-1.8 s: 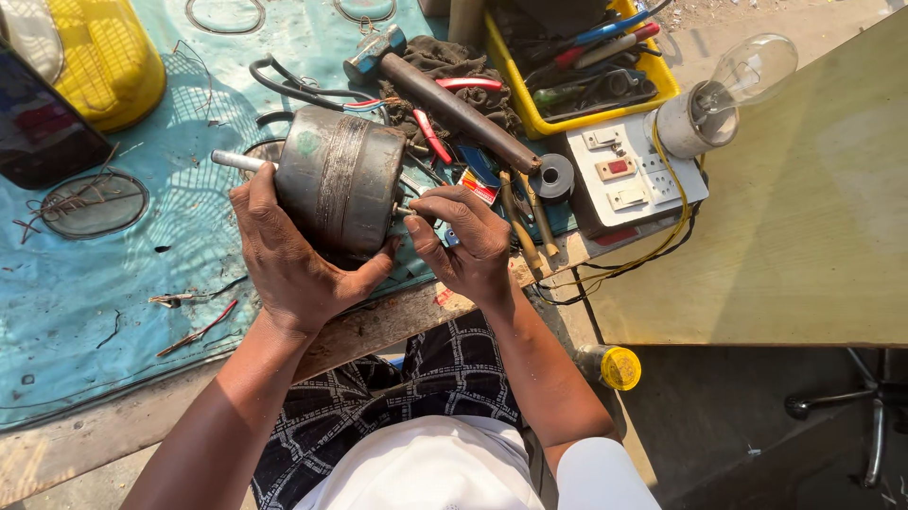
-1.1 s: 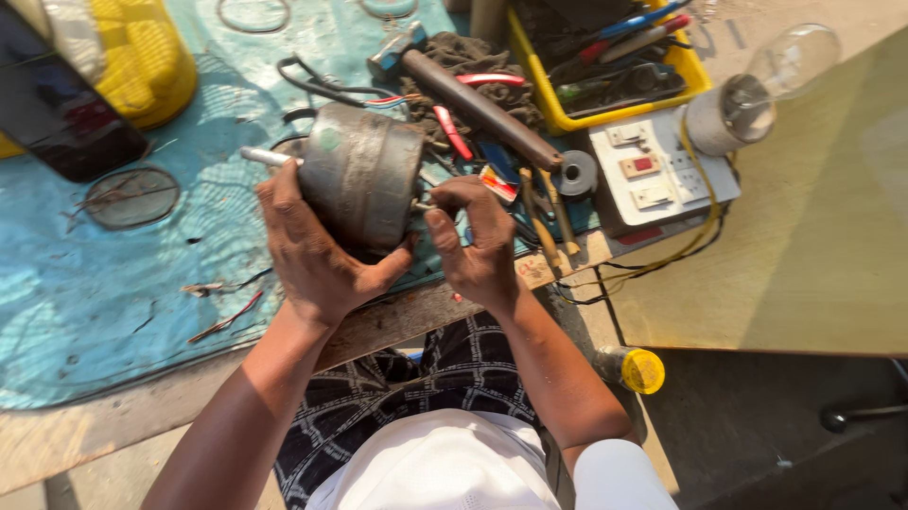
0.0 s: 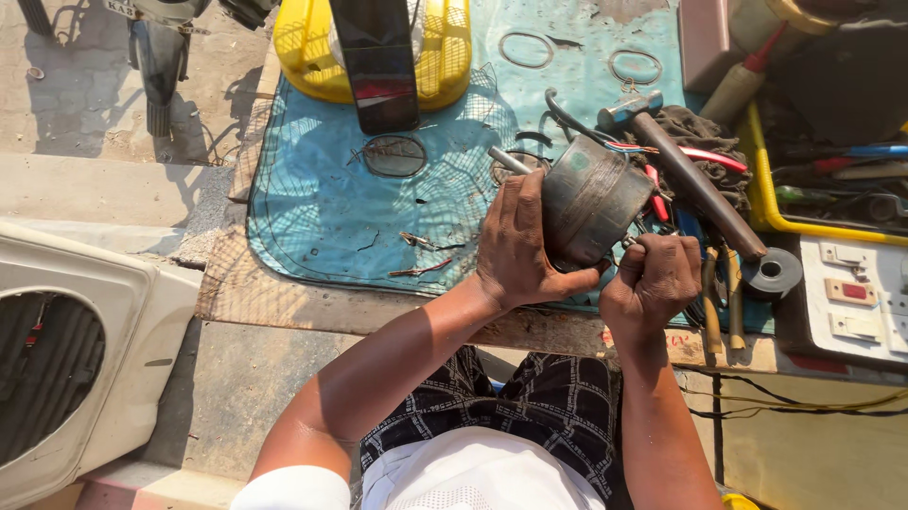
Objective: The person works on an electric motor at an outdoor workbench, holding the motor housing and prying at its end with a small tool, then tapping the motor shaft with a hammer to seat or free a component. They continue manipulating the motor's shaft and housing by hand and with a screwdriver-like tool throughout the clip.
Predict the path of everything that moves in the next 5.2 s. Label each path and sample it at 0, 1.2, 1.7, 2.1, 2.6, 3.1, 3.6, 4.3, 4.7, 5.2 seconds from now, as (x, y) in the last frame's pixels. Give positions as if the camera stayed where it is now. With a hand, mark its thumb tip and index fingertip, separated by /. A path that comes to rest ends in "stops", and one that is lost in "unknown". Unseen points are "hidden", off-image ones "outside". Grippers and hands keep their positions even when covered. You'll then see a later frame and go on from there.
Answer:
grey electric motor: (593, 201) (574, 204) (561, 206) (546, 215) (537, 220) (537, 220) (545, 217) (590, 214) (595, 215) (598, 212)
small metal nut: hidden hidden hidden hidden hidden (898, 304) (886, 316) (649, 268) stops
left hand: (599, 272)/(542, 167) (585, 270)/(538, 173) (570, 272)/(527, 177) (558, 290)/(510, 196) (547, 297)/(501, 200) (547, 299)/(500, 202) (557, 290)/(509, 200) (594, 288)/(538, 184) (596, 288)/(542, 184) (604, 287)/(543, 180)
right hand: (639, 239)/(636, 244) (693, 287)/(707, 268) (824, 277)/(833, 278) outside (852, 302)/(870, 291) (903, 307)/(904, 299) outside (660, 276)/(663, 269) (651, 272)/(658, 265) (643, 269)/(657, 261)

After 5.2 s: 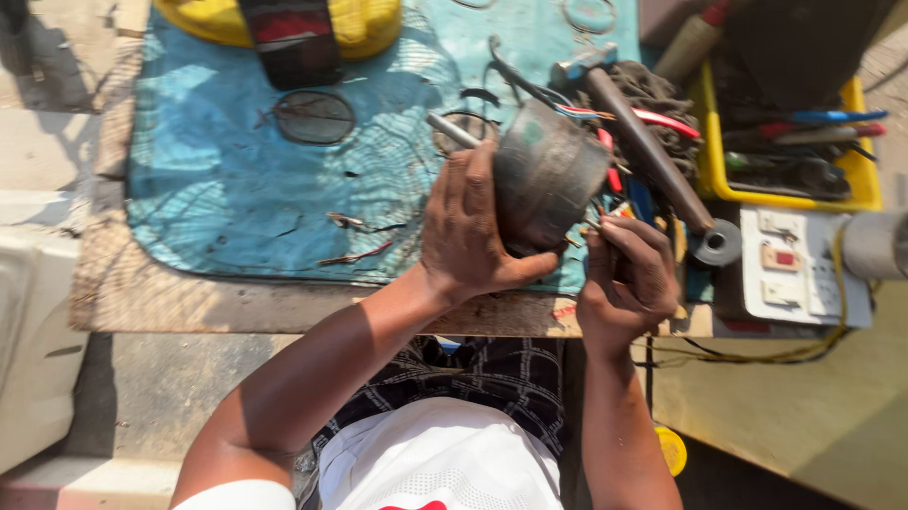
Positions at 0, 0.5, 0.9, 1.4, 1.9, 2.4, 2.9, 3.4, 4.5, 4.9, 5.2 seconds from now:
left hand: (554, 254)/(489, 140) (558, 251)/(491, 138) (554, 251)/(488, 139) (549, 248)/(487, 136) (550, 244)/(489, 133) (550, 246)/(489, 135) (547, 248)/(487, 138) (556, 248)/(489, 131) (553, 243)/(490, 134) (554, 236)/(490, 124) (545, 228)/(492, 125)
right hand: (593, 234)/(607, 227) (601, 217)/(609, 213) (600, 216)/(600, 223) (593, 227)/(595, 222) (589, 215)/(598, 213) (589, 212)/(599, 212) (614, 229)/(609, 216) (606, 196)/(593, 222) (593, 213)/(596, 212) (601, 196)/(590, 212) (575, 294)/(583, 290)

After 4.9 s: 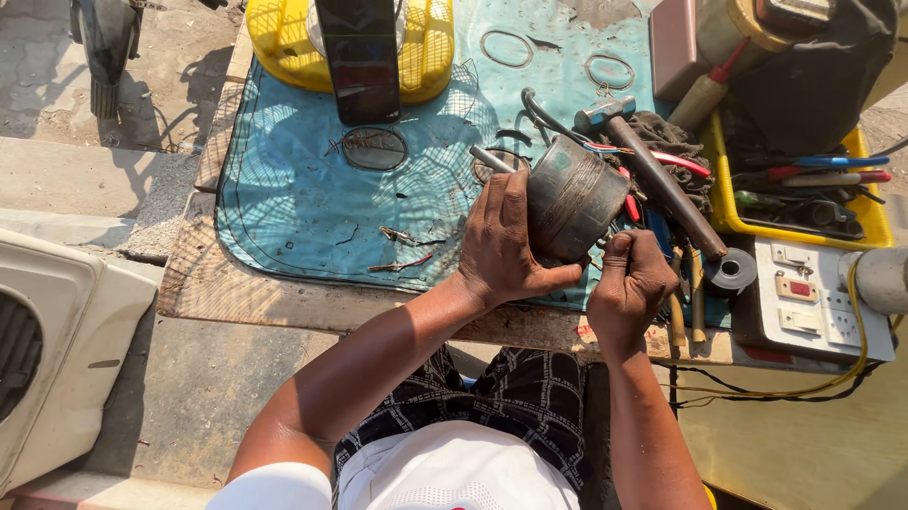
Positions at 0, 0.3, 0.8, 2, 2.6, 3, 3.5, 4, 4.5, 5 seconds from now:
grey electric motor: (575, 197) (567, 201) (543, 192) (560, 185) (565, 195) stops
small open-ended steel wrench: hidden (606, 231) (606, 231) (620, 207) (635, 267) (629, 254) (618, 253) (604, 280) (659, 237) (689, 245)
left hand: (579, 266)/(524, 164) (571, 259)/(526, 165) (556, 250)/(512, 161) (560, 249)/(514, 152) (568, 258)/(521, 159) (567, 259)/(521, 160) (563, 258)/(519, 160) (572, 259)/(519, 163) (577, 260)/(526, 162) (570, 255)/(526, 160)
right hand: (623, 231)/(613, 247) (598, 323)/(606, 319) (646, 379)/(649, 386) (638, 209)/(646, 212) (639, 273)/(630, 262) (631, 252)/(625, 247) (613, 258)/(605, 260) (580, 299)/(598, 275) (664, 236)/(676, 230) (716, 235)/(738, 215)

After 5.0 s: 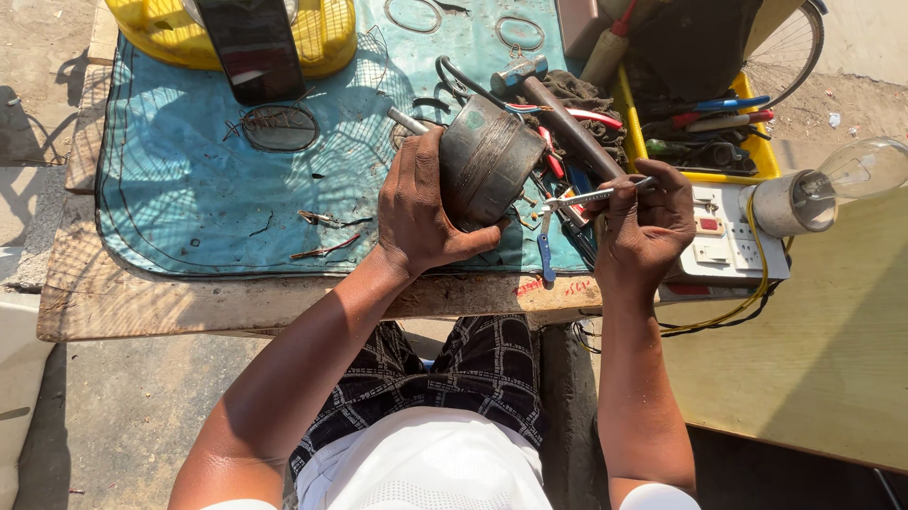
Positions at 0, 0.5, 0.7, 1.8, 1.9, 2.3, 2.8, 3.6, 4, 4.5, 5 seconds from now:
small open-ended steel wrench: (599, 194) (573, 191) (558, 204) (563, 180) (558, 173) (554, 169) (572, 172) (551, 173) (549, 174) (558, 180) (566, 171)
right hand: (625, 184)/(642, 164) (602, 178)/(603, 166) (583, 190)/(576, 194) (535, 197)/(540, 196) (537, 191)/(541, 201) (538, 183)/(540, 203) (540, 192)/(537, 199) (530, 190)/(532, 202) (529, 189)/(531, 205) (528, 190)/(531, 198) (551, 188)/(541, 192)

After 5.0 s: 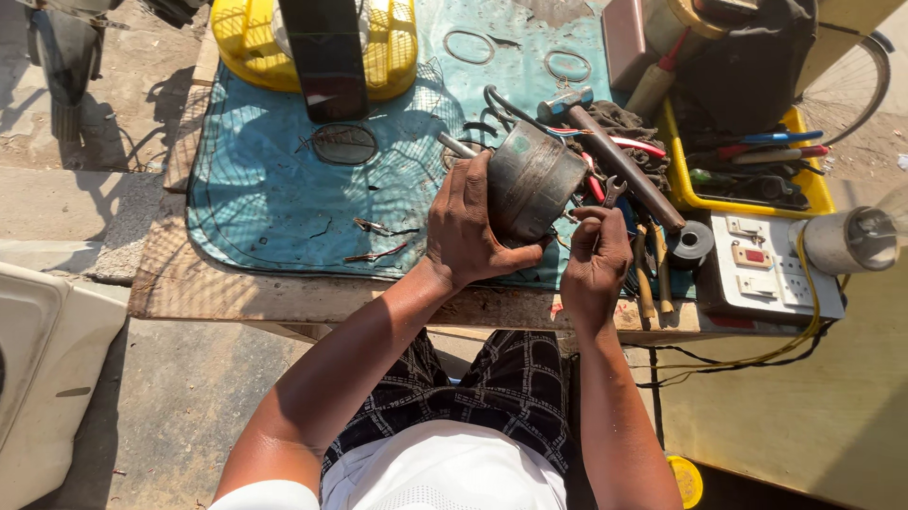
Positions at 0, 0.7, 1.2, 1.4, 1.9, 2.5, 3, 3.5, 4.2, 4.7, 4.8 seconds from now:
small open-ended steel wrench: (610, 198) (597, 210) (588, 218) (569, 244) (556, 262) (638, 220) (590, 253) (578, 240) (562, 268) (561, 251) (566, 242)
right hand: (594, 214)/(584, 218) (624, 216)/(606, 206) (606, 222)/(598, 212) (563, 254)/(569, 236) (567, 258)/(571, 256) (682, 215)/(681, 214) (603, 265)/(601, 252) (591, 251)/(588, 238) (577, 277)/(555, 263) (533, 294)/(549, 270) (547, 267)/(570, 239)

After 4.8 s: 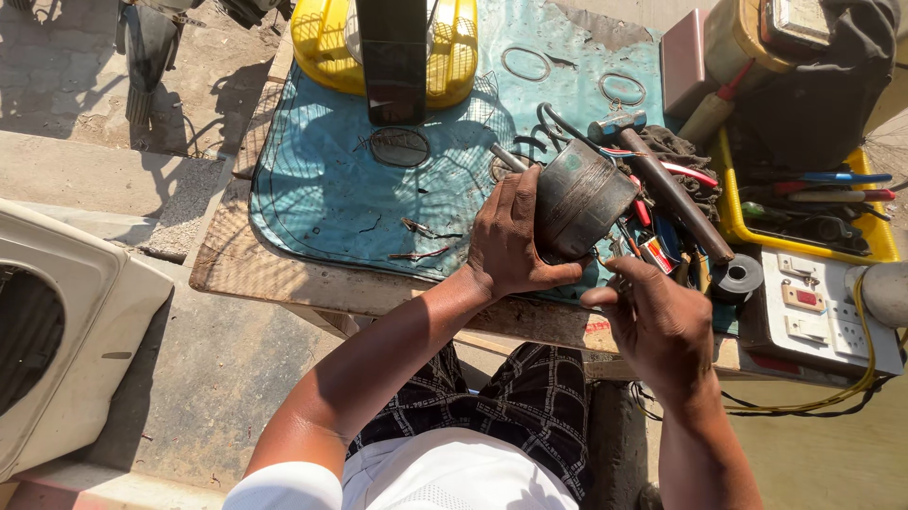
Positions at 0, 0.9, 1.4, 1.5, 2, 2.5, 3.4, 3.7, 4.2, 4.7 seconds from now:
grey electric motor: (583, 200) (582, 199) (573, 221) (578, 209) (587, 196) (590, 186) (582, 208) (584, 208) (585, 206) (579, 198)
small open-ended steel wrench: (617, 262) (488, 386) (488, 386) (488, 386) (480, 388) (474, 391) (641, 289) (642, 269) (652, 259) (653, 238)
left hand: (581, 265)/(537, 166) (587, 263)/(534, 164) (578, 265)/(537, 175) (582, 261)/(537, 166) (585, 260)/(538, 159) (592, 250)/(544, 148) (594, 264)/(546, 167) (597, 263)/(546, 164) (577, 209)/(544, 153) (530, 165)/(548, 156)
right hand: (589, 286)/(616, 260) (587, 284)/(581, 280) (500, 411)/(501, 398) (465, 415)/(468, 396) (465, 389)/(471, 364) (476, 367)/(479, 353) (631, 256)/(638, 235) (635, 246)/(630, 237) (638, 211)/(634, 224) (644, 196)/(635, 214)

